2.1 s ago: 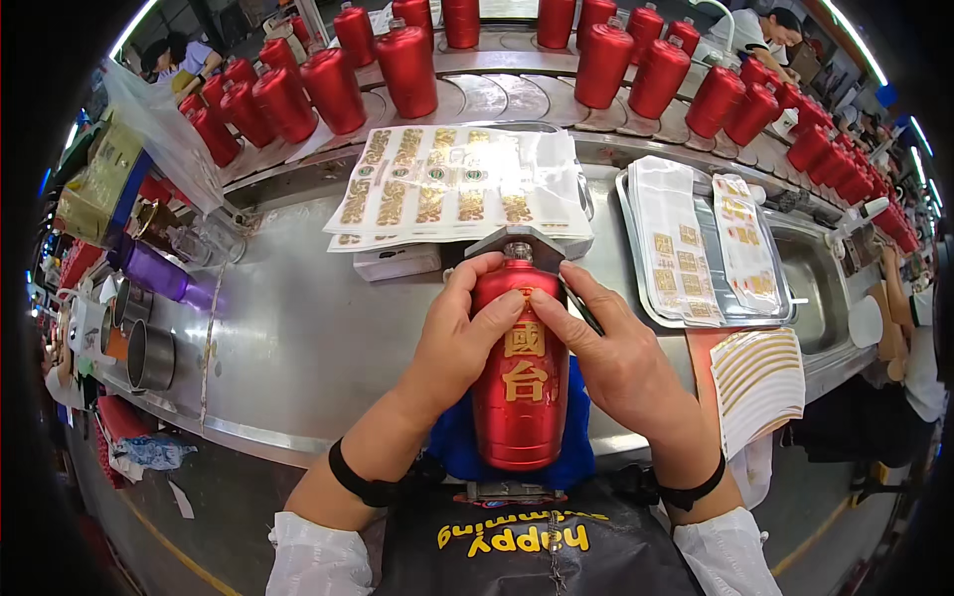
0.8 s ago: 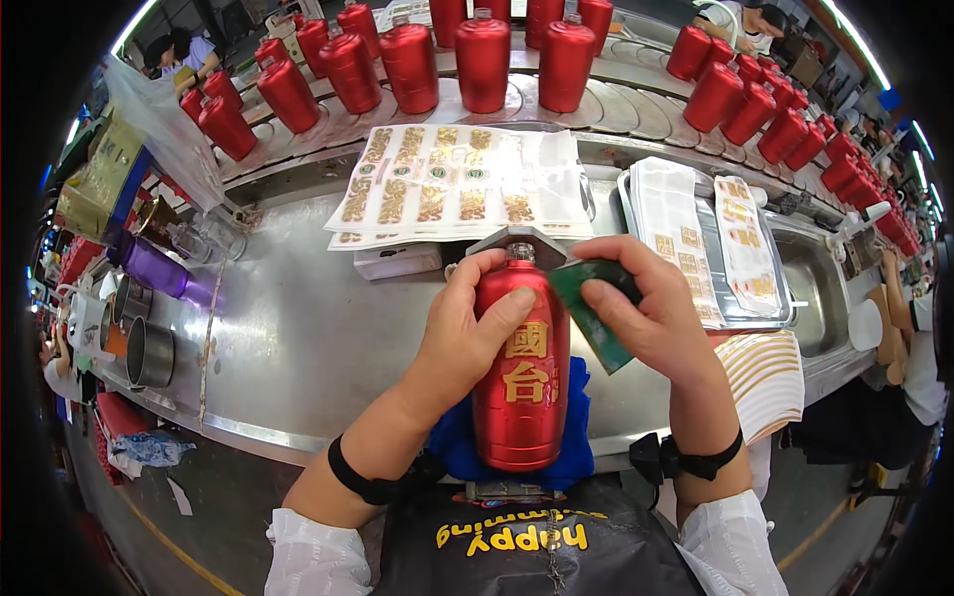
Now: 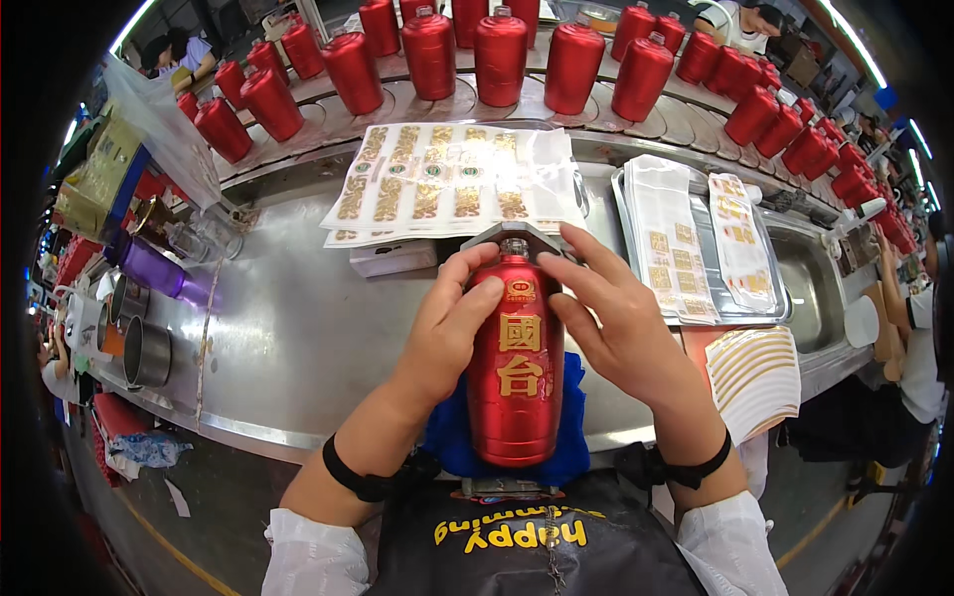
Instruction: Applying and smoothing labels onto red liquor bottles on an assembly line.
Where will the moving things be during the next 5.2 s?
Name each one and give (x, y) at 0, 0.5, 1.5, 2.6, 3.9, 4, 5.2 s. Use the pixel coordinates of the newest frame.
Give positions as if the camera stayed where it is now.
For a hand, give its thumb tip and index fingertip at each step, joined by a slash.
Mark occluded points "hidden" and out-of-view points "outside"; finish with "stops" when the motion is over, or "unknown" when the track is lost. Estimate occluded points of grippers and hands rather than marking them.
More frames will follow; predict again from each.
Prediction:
red liquor bottle with gold characters: (514, 361) (475, 354) (495, 337) (499, 343) (493, 343) stops
green plastic squeegee: (559, 271) (517, 235) hidden (563, 255) (554, 305) (552, 305) hidden
small gold emblem decal: (520, 291) (482, 289) hidden (510, 269) (499, 274) stops
left hand: (495, 278)/(501, 255) (470, 314)/(468, 266) (462, 335)/(442, 274) (503, 351)/(461, 276) (493, 346)/(451, 271) (495, 344)/(452, 268) (467, 274)/(465, 245)
right hand: (559, 309)/(549, 259) (501, 293)/(504, 280) (699, 191)/(701, 187) (527, 262)/(537, 255) (519, 347)/(507, 292) (516, 349)/(505, 294) (515, 326)/(521, 264)

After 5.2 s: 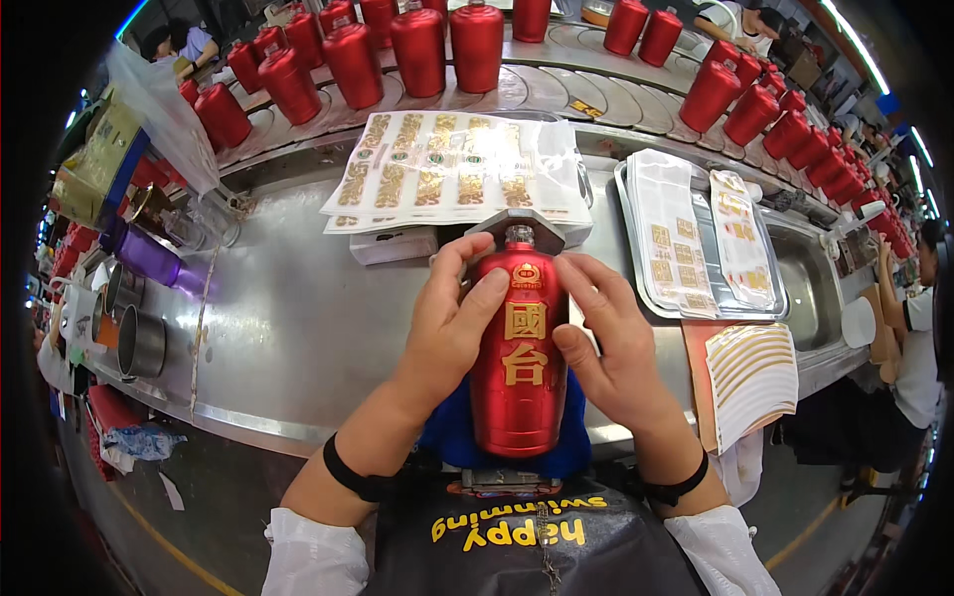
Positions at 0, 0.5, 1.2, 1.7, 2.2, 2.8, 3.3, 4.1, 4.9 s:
green plastic squeegee: hidden (580, 325) (580, 328) (576, 303) (571, 300) (593, 274) (573, 298) (546, 214) (536, 408)
left hand: (497, 278)/(489, 246) (502, 338)/(471, 258) (515, 353)/(460, 249) (486, 281)/(479, 244) (507, 267)/(497, 248) (513, 264)/(499, 247) (505, 258)/(487, 245) (461, 307)/(434, 241) (507, 445)/(454, 332)
right hand: (547, 334)/(555, 270) (547, 341)/(564, 267) (542, 353)/(562, 262) (541, 315)/(562, 254) (533, 305)/(549, 254) (580, 259)/(571, 234) (574, 287)/(571, 253) (556, 246)/(553, 223) (534, 377)/(524, 358)

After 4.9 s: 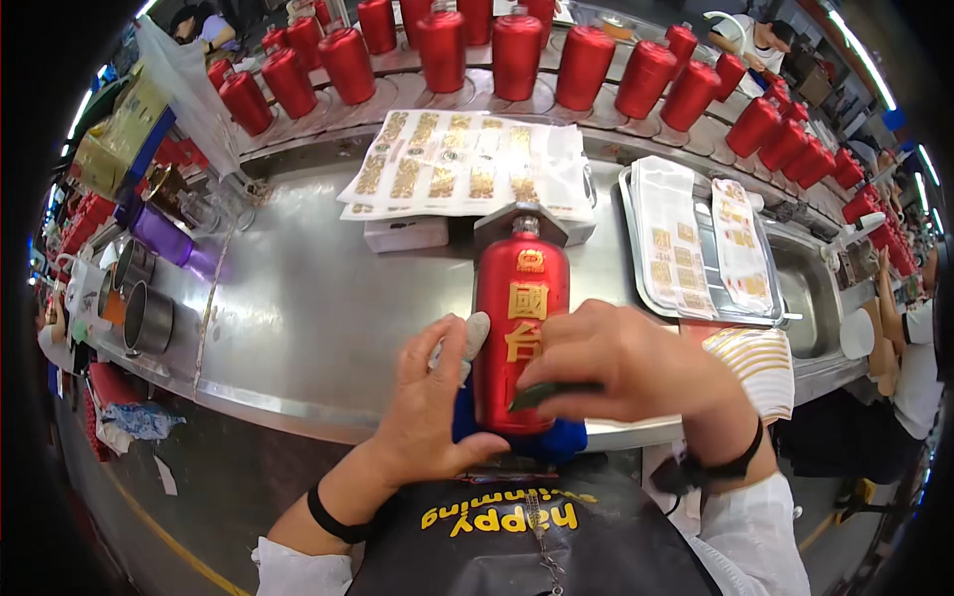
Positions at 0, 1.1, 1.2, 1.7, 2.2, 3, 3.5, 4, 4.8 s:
green plastic squeegee: (549, 393) (576, 344) (576, 346) (594, 332) (625, 323) (685, 305) hidden hidden hidden
left hand: (515, 433)/(472, 318) (521, 436)/(480, 331) (527, 449)/(527, 347) (520, 371)/(535, 284) (504, 400)/(506, 313) (338, 211)/(392, 173) (272, 75)/(326, 45) (481, 138)/(474, 109) (310, 365)/(322, 351)
right hand: (547, 363)/(540, 344) (585, 323)/(575, 317) (585, 325)/(575, 318) (592, 339)/(600, 320) (793, 321)/(782, 301) (664, 310)/(643, 275) (396, 497)/(391, 384) (443, 487)/(413, 400) (567, 136)/(545, 134)

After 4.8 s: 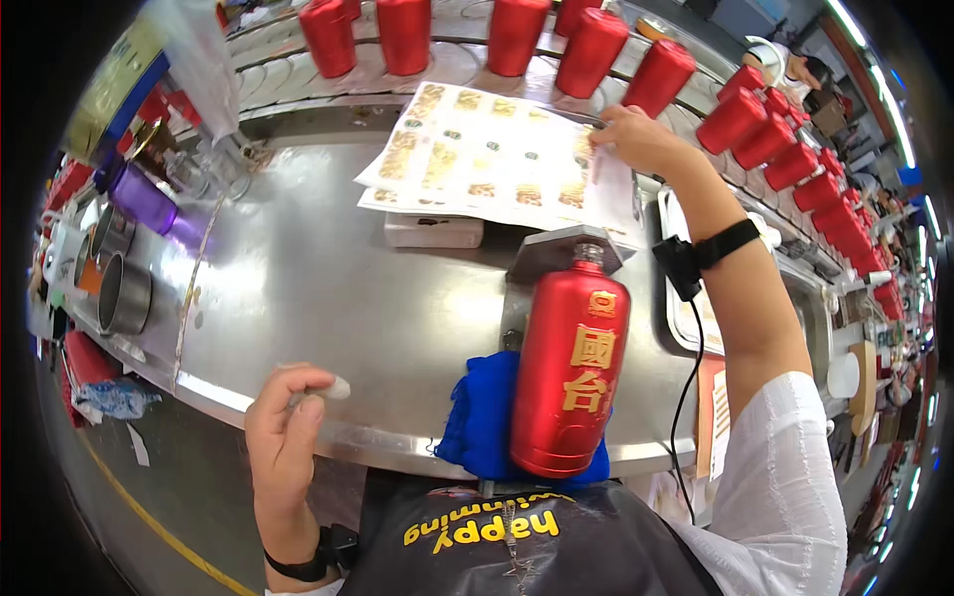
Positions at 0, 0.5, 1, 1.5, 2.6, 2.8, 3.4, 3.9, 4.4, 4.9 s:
green plastic squeegee: hidden hidden hidden hidden hidden (653, 438) (648, 435) (644, 432) (629, 427) (613, 421)
gold band decal with green seal: hidden hidden hidden (660, 169) (555, 430) stops
left hand: (314, 399)/(327, 380) (270, 430)/(275, 412) (172, 488)/(185, 458) (369, 439)/(381, 426) (514, 439)/(507, 437) (518, 435)/(506, 432) (519, 432)/(502, 432) (523, 433)/(504, 431) (522, 426)/(503, 429) (522, 426)/(499, 424)
right hand: (617, 148)/(593, 141) (625, 125)/(640, 125) (650, 80)/(662, 79) (711, 102)/(712, 94) (628, 436)/(634, 435) (623, 432)/(628, 435) (618, 428)/(624, 433) (615, 426)/(621, 428) (618, 424)/(633, 363) (576, 432)/(611, 357)

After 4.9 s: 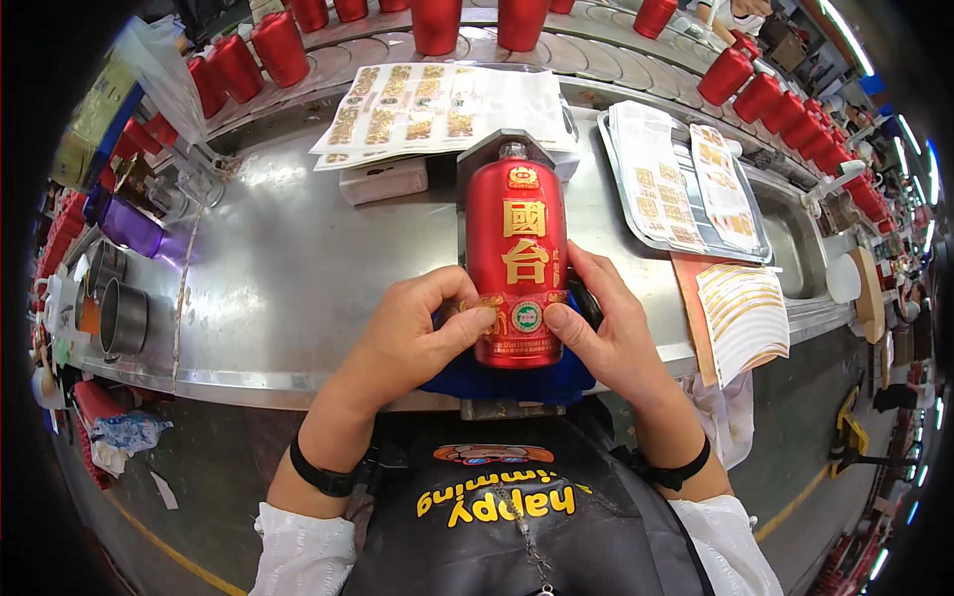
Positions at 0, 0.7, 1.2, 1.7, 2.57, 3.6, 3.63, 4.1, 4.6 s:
red liquor bottle with gold characters: (516, 259) (515, 258) (516, 260) (516, 260) (516, 257) (482, 258) (492, 261) (476, 256) (528, 240)
green plastic squeegee: (583, 302) (582, 300) (583, 304) (625, 284) (599, 298) hidden hidden hidden hidden
small gold emblem decal: (523, 177) (522, 176) (522, 175) (523, 176) (522, 176) (489, 177) (501, 180) (490, 180) (530, 157)
gold band decal with green seal: (526, 316) (524, 314) (524, 315) (523, 315) (523, 313) (463, 315) (472, 315) (466, 316) (558, 279)
left hand: (488, 316)/(467, 322) (512, 317)/(463, 243) (503, 313)/(462, 238) (508, 336)/(456, 243) (525, 308)/(468, 231) (453, 352)/(422, 250) (455, 368)/(421, 259) (455, 368)/(438, 302) (346, 407)/(317, 325)
right hand: (544, 314)/(567, 243) (554, 312)/(558, 249) (552, 322)/(558, 249) (592, 297)/(602, 264) (596, 317)/(594, 275) (524, 348)/(513, 299) (523, 349)/(517, 299) (516, 353)/(519, 299) (584, 311)/(576, 270)

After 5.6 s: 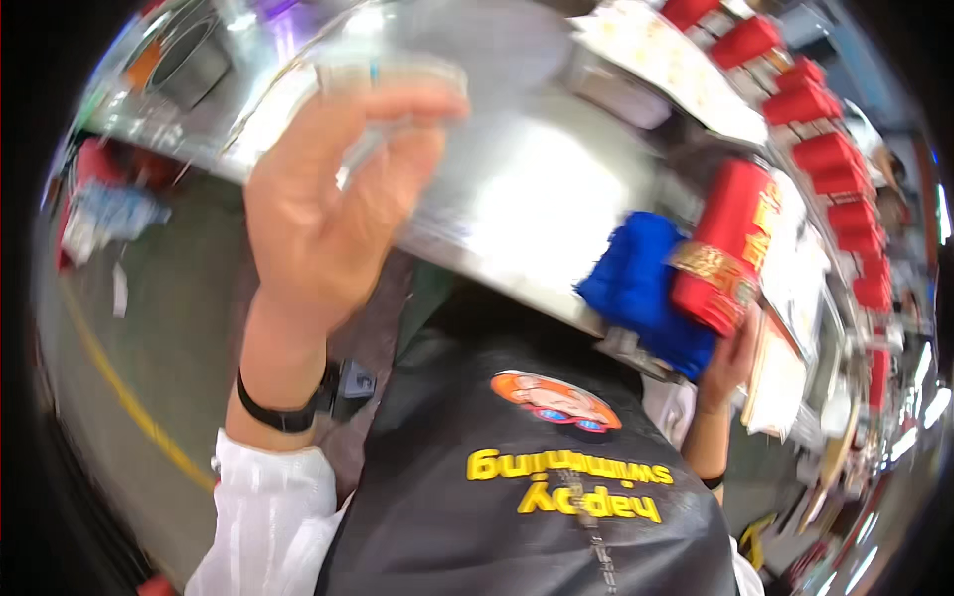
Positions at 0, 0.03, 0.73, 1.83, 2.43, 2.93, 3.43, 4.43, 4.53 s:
red liquor bottle with gold characters: (727, 246) (722, 244) (718, 241) (711, 241) (710, 240) (709, 241) (711, 243) (715, 241) (722, 234)
gold band decal with green seal: (733, 286) (732, 289) (704, 292) (696, 289) (695, 289) (695, 291) (696, 293) (691, 283) (678, 278)
left hand: (411, 133)/(425, 88) (476, 168)/(486, 122) (660, 343)/(710, 294) (659, 323)/(706, 290) (651, 334)/(702, 276) (649, 284)/(651, 212) (649, 260)/(644, 237) (628, 240)/(616, 242) (615, 233)/(605, 235)
right hand: (735, 329)/(751, 300) (727, 325)/(743, 296) (685, 350)/(721, 294) (689, 335)/(729, 280) (680, 343)/(727, 286) (680, 343)/(725, 285) (692, 341)/(732, 288) (676, 348)/(716, 297) (671, 344)/(716, 296)

